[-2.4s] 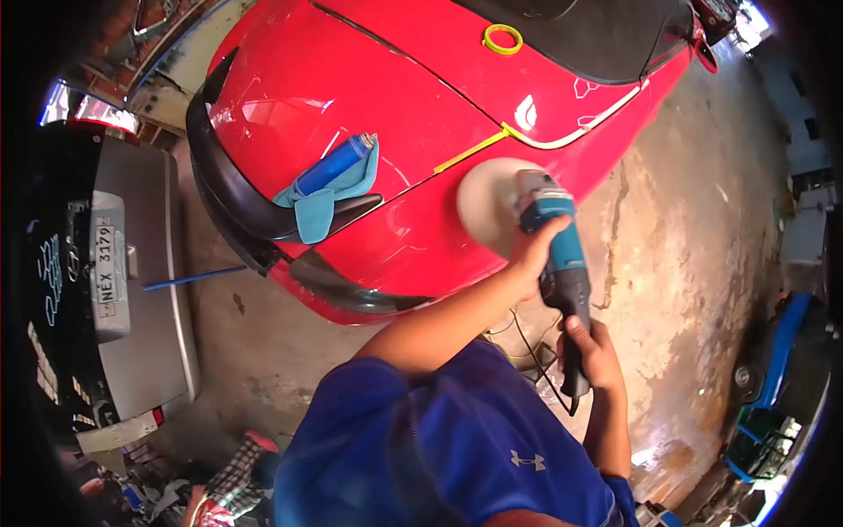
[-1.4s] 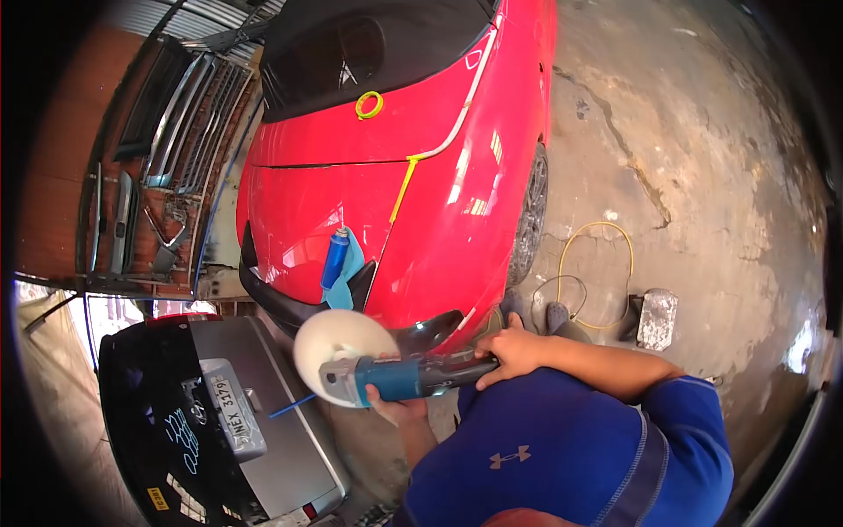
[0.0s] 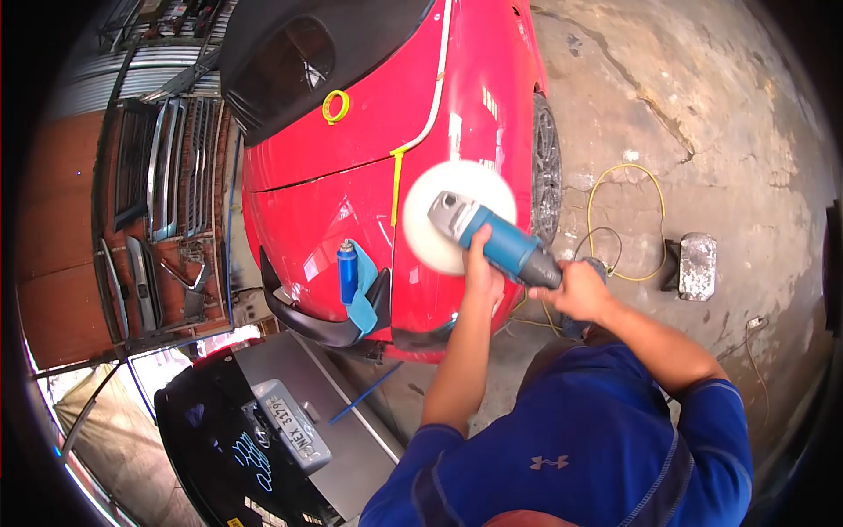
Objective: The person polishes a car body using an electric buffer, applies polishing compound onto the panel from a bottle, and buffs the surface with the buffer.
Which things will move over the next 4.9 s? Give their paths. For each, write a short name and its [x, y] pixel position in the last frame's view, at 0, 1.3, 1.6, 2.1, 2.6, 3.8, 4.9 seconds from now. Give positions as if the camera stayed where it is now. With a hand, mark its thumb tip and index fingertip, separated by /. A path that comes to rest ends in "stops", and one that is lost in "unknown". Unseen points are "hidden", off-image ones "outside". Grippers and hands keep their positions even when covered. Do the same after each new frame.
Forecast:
teal electric buffer with white pad: [485, 233] [486, 309] [484, 342] [480, 351] [505, 242] [506, 308] [396, 438]
left hand: [482, 226]/[492, 220] [486, 303]/[494, 296] [482, 339]/[491, 328] [474, 350]/[488, 337] [499, 235]/[512, 229] [504, 305]/[516, 295] [409, 484]/[396, 425]
right hand: [532, 296]/[558, 281] [514, 373]/[540, 362] [511, 401]/[536, 387] [517, 399]/[539, 383] [547, 304]/[571, 287] [540, 365]/[563, 347] [465, 461]/[467, 437]

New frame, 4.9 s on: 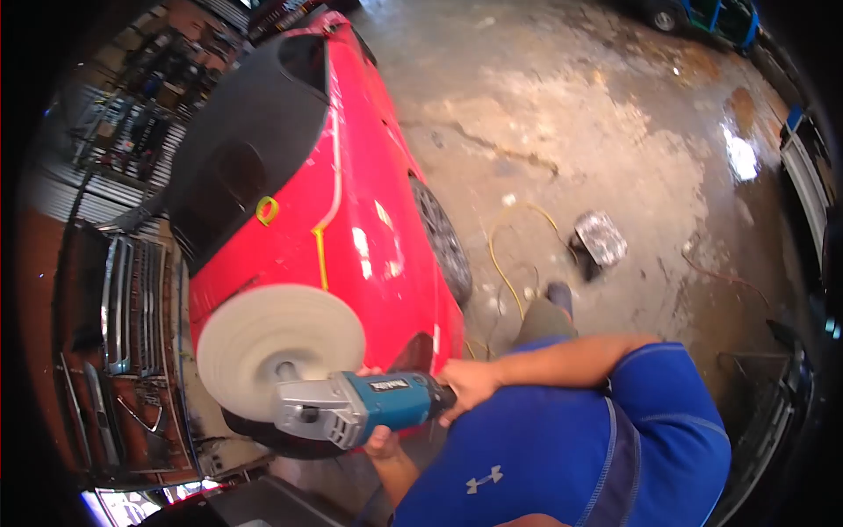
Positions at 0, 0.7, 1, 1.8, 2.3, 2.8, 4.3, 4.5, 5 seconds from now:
teal electric buffer with white pad: [356, 398] [386, 342] [419, 310] [412, 233] [425, 330] [397, 246] [406, 208] [409, 219] [413, 260]
left hand: [380, 427]/[348, 369] [364, 350]/[376, 325] [397, 319]/[412, 301] [393, 226]/[414, 227] [407, 333]/[420, 319] [377, 241]/[396, 237] [397, 201]/[406, 203] [402, 213]/[410, 215] [409, 254]/[410, 255]
right hand: [448, 425]/[440, 403] [468, 350]/[469, 337] [488, 307]/[492, 296] [468, 260]/[478, 257] [493, 338]/[503, 323] [452, 277]/[466, 273] [461, 225]/[478, 218] [466, 236]/[481, 230] [475, 275]/[488, 269]

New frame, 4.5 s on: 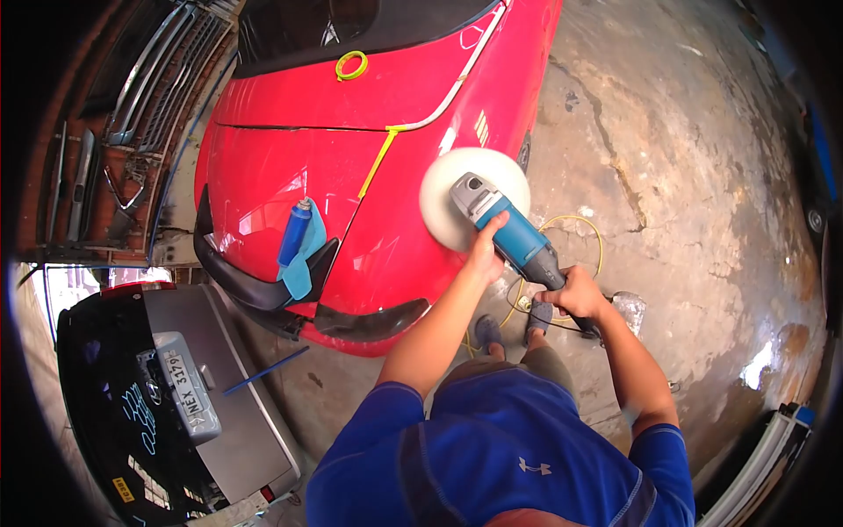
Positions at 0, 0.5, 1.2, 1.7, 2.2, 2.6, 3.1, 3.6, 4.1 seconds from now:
teal electric buffer with white pad: [502, 223] [473, 267] [443, 303] [456, 256] [462, 244] [480, 224] [467, 243] [457, 266] [446, 286]
left hand: [501, 213]/[505, 209] [475, 262]/[473, 251] [452, 296]/[444, 287] [472, 249]/[458, 242] [472, 237]/[458, 229] [494, 215]/[482, 208] [482, 237]/[469, 230] [469, 260]/[459, 252] [457, 282]/[444, 271]
right hand: [539, 298]/[556, 300] [514, 338]/[528, 334] [492, 368]/[499, 365] [488, 340]/[495, 336] [506, 318]/[510, 313] [506, 304]/[511, 300] [495, 324]/[500, 321] [486, 345]/[493, 340] [476, 361]/[482, 356]

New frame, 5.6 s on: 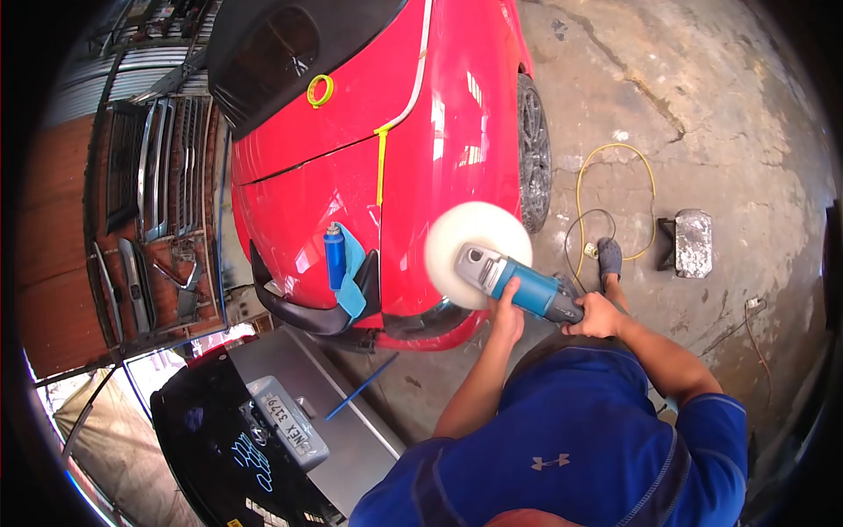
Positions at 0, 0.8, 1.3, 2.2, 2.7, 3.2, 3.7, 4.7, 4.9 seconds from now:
teal electric buffer with white pad: [507, 279] [528, 235] [484, 284] [477, 264] [532, 195] [487, 231] [503, 207] [489, 229] [484, 196]
left hand: [514, 280]/[505, 267] [534, 231]/[523, 225] [494, 281]/[489, 268] [482, 260]/[474, 252] [546, 190]/[524, 189] [494, 223]/[482, 222] [514, 198]/[499, 195] [490, 221]/[488, 219] [487, 186]/[482, 185]
right hand: [565, 331]/[578, 320] [591, 290]/[600, 278] [561, 318]/[568, 300] [552, 303]/[563, 290] [568, 275]/[575, 275] [553, 292]/[563, 286] [557, 277]/[564, 275] [560, 282]/[571, 275] [550, 265]/[560, 262]

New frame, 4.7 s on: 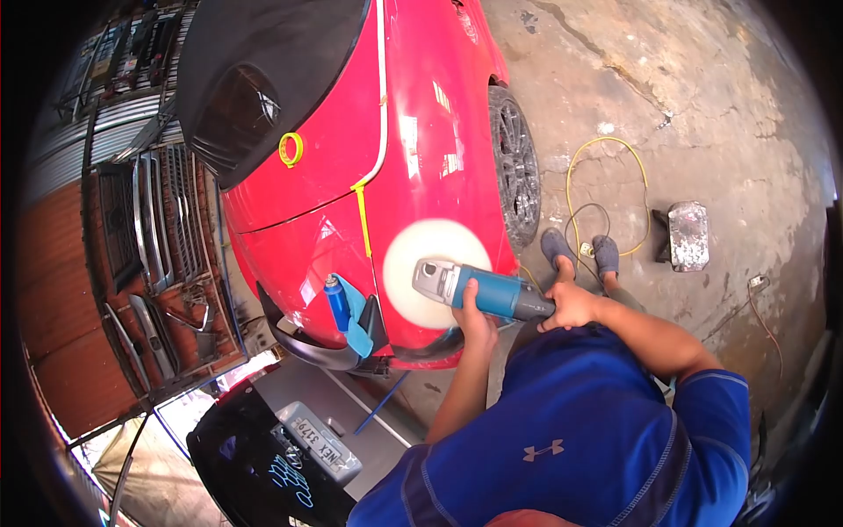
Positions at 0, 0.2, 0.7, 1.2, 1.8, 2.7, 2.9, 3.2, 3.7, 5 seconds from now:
teal electric buffer with white pad: [470, 286] [461, 256] [472, 275] [470, 354] [459, 425] [441, 413] [439, 410] [474, 400] [511, 392] [471, 400]
blue polishing compound bottle: [339, 303] [339, 303] [339, 303] [339, 303] [339, 303] [297, 283] [431, 218] [421, 130] [361, 116] [469, 103]
left hand: [469, 281]/[468, 273] [461, 250]/[459, 243] [469, 268]/[469, 262] [472, 354]/[473, 337] [456, 425]/[461, 414] [425, 416]/[442, 402] [423, 413]/[439, 397] [457, 407]/[471, 388] [489, 407]/[498, 386] [446, 400]/[460, 385]
right hand: [541, 329]/[553, 316] [529, 316]/[541, 307] [537, 330]/[551, 320] [545, 377]/[551, 350] [371, 331]/[358, 320] [300, 322]/[274, 282] [437, 240]/[428, 213] [444, 122]/[433, 120] [372, 114]/[363, 116] [474, 105]/[469, 102]

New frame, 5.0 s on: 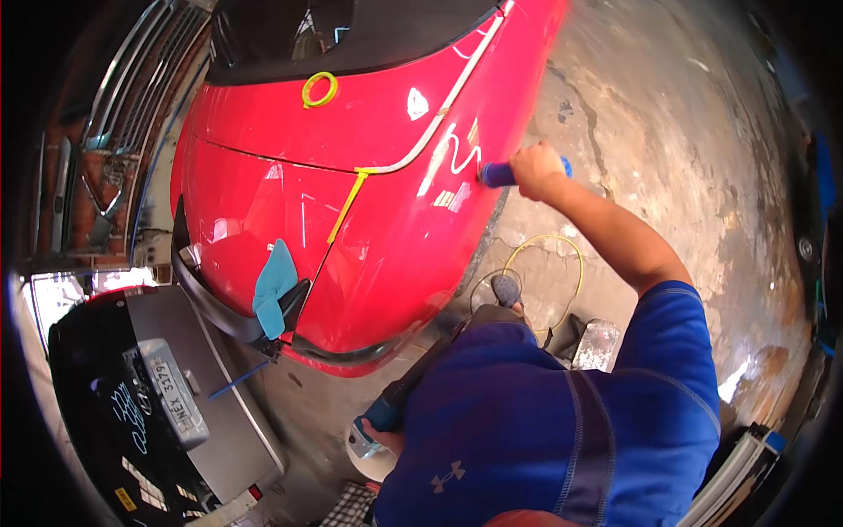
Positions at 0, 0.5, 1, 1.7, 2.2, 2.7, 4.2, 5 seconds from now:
teal electric buffer with white pad: [379, 424] [387, 402] [390, 392] [397, 396] [407, 420] [415, 420] [455, 436] [517, 410]
blue polishing compound bottle: [522, 173] [558, 181] [562, 222] [584, 145] [490, 152] [541, 175] hidden hidden
left hand: [357, 418]/[369, 406] [357, 395]/[368, 386] [364, 378]/[372, 373] [375, 394]/[384, 387] [382, 420]/[392, 412] [389, 422]/[400, 414] [445, 436]/[456, 427] [511, 416]/[518, 407]
right hand: [528, 180]/[524, 173] [563, 191]/[562, 179] [575, 247]/[569, 217] [570, 142]/[579, 130] [484, 159]/[491, 144] [532, 176]/[541, 171] [317, 290]/[295, 296] [578, 335]/[574, 327]

